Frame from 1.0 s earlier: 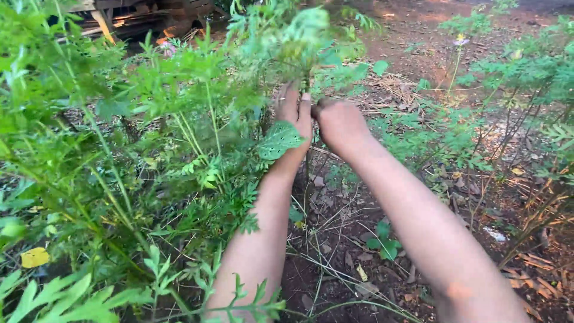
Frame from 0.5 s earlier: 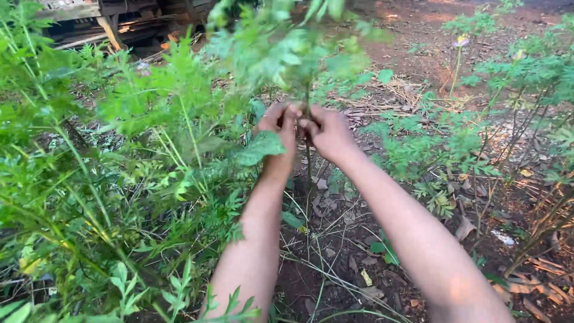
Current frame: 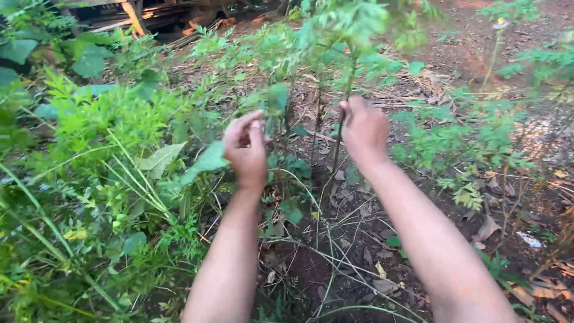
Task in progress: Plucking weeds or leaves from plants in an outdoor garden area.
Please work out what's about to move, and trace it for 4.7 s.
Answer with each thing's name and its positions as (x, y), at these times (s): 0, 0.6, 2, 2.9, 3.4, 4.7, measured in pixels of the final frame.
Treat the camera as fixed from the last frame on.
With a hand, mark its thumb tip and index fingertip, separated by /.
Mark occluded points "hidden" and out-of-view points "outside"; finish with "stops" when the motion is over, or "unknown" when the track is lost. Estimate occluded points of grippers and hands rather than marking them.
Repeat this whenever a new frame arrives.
vine with broad heart-shaped leaves: (208, 161) (172, 180) (155, 249) (222, 163) stops
slender feathery weed with a yellowed leaf: hidden (270, 132) (345, 131) (330, 129) (335, 140) (326, 127)
left hand: (255, 121)/(259, 112) (227, 166)/(229, 165) (162, 133)/(167, 121) (300, 152)/(300, 134) (288, 151)/(289, 149) (295, 169)/(299, 165)
right hand: (342, 101)/(347, 113) (284, 189)/(289, 191) (332, 136)/(333, 129) (312, 139)/(314, 133) (314, 135)/(316, 135) (323, 168)/(321, 172)

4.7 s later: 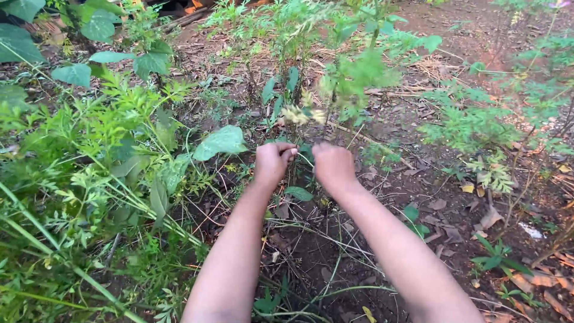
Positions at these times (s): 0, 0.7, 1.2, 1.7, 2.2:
slender feathery weed with a yellowed leaf: (325, 112) (321, 148) (268, 113) (305, 113) (307, 115)
left hand: (292, 154)/(296, 150) (292, 157)/(299, 150) (272, 159)/(268, 164) (300, 173)/(293, 179) (310, 174)/(301, 177)
right hand: (321, 153)/(319, 157) (304, 164)/(310, 159) (312, 184)/(311, 182) (318, 146)/(321, 143) (338, 152)/(338, 156)

